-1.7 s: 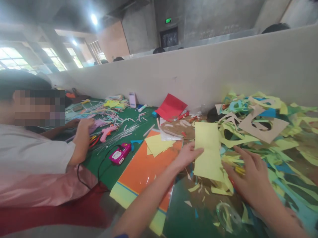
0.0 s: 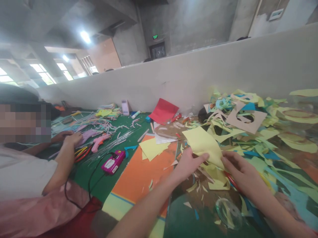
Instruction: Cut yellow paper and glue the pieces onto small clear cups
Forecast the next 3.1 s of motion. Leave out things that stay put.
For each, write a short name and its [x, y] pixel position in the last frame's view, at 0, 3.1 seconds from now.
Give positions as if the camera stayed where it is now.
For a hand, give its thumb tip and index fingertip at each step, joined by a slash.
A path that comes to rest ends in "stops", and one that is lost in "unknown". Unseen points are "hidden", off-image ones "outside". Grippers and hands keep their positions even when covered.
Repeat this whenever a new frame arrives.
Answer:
scissors with red and yellow handles: [229, 177] [229, 166]
yellow paper sheet: [204, 146] [197, 141]
left hand: [209, 154]/[209, 153] [192, 147]/[194, 137]
right hand: [221, 157]/[219, 157] [235, 175]/[240, 177]

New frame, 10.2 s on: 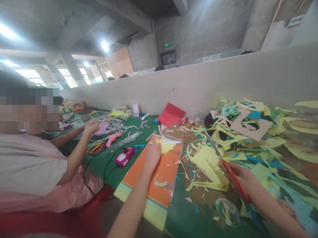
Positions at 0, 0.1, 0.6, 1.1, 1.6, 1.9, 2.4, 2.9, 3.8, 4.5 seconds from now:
scissors with red and yellow handles: [224, 163] [223, 163] [224, 163] [235, 159] [228, 162] [228, 164] [225, 173] [225, 176] stops
yellow paper piece: [206, 158] [206, 158] [206, 158] [206, 158] [205, 149] [193, 139] [196, 142] [200, 143] [206, 151] [203, 151]
left hand: [158, 144]/[156, 141] [159, 143]/[158, 143] [158, 145]/[155, 139] [194, 153]/[193, 154] [194, 149]/[197, 148] [188, 142]/[187, 140] [194, 143]/[193, 142] [196, 144]/[195, 141] [201, 151]/[201, 146] [201, 151]/[200, 147]
right hand: [215, 167]/[228, 176] [215, 167]/[228, 176] [215, 168]/[225, 176] [223, 160]/[228, 171] [227, 163]/[233, 171] [230, 168]/[235, 174] [241, 178]/[236, 179] unknown

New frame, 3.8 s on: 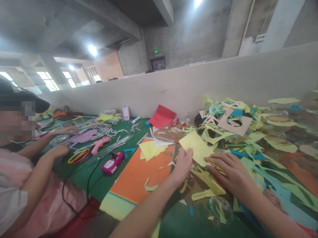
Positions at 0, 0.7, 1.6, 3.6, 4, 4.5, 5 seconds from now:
yellow paper piece: [196, 147] [195, 149] [183, 142] [195, 147] [201, 148] [203, 150] [205, 150]
left hand: [193, 150]/[193, 146] [193, 151]/[192, 147] [182, 143]/[179, 138] [191, 148]/[190, 144] [199, 153]/[200, 145] [198, 151]/[200, 145] [205, 153]/[202, 145]
right hand: [209, 168]/[205, 161] [207, 169]/[206, 169] [208, 167]/[205, 163] [211, 164]/[205, 154] [213, 161]/[209, 160] [213, 158]/[215, 162] [214, 157]/[218, 158]

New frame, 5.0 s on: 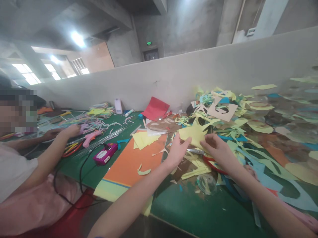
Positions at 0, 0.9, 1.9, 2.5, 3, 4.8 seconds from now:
left hand: [192, 137]/[190, 131] [192, 134]/[190, 136] [192, 138]/[192, 138] [193, 139]/[192, 145] [194, 141]/[194, 146] [189, 132]/[189, 132]
right hand: [200, 141]/[204, 142] [205, 138]/[208, 141] [206, 138]/[207, 140] [206, 138]/[208, 139] [206, 138]/[207, 139] [201, 141]/[194, 150]

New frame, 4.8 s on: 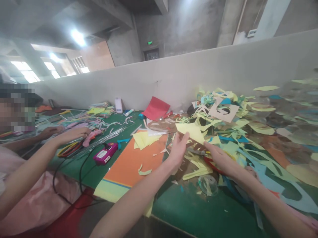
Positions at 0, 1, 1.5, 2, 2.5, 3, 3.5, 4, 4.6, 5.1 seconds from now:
scissors with red and yellow handles: [206, 158] [204, 152] [207, 132] [206, 138] [204, 146] [204, 146] [205, 146] [206, 145] [207, 143] [208, 158]
yellow paper piece: [190, 132] [173, 123] [168, 119] [172, 120] [182, 123] [184, 123] [187, 126] [190, 128] [186, 132] [183, 133]
left hand: [191, 132]/[190, 133] [177, 127]/[174, 128] [171, 123]/[168, 123] [174, 123]/[171, 124] [183, 127]/[181, 129] [184, 128]/[183, 129] [189, 130]/[186, 132] [192, 133]/[189, 134] [196, 136]/[190, 137] [192, 138]/[186, 137]
right hand: [202, 142]/[196, 151] [211, 157]/[212, 156] [206, 139]/[212, 136] unknown

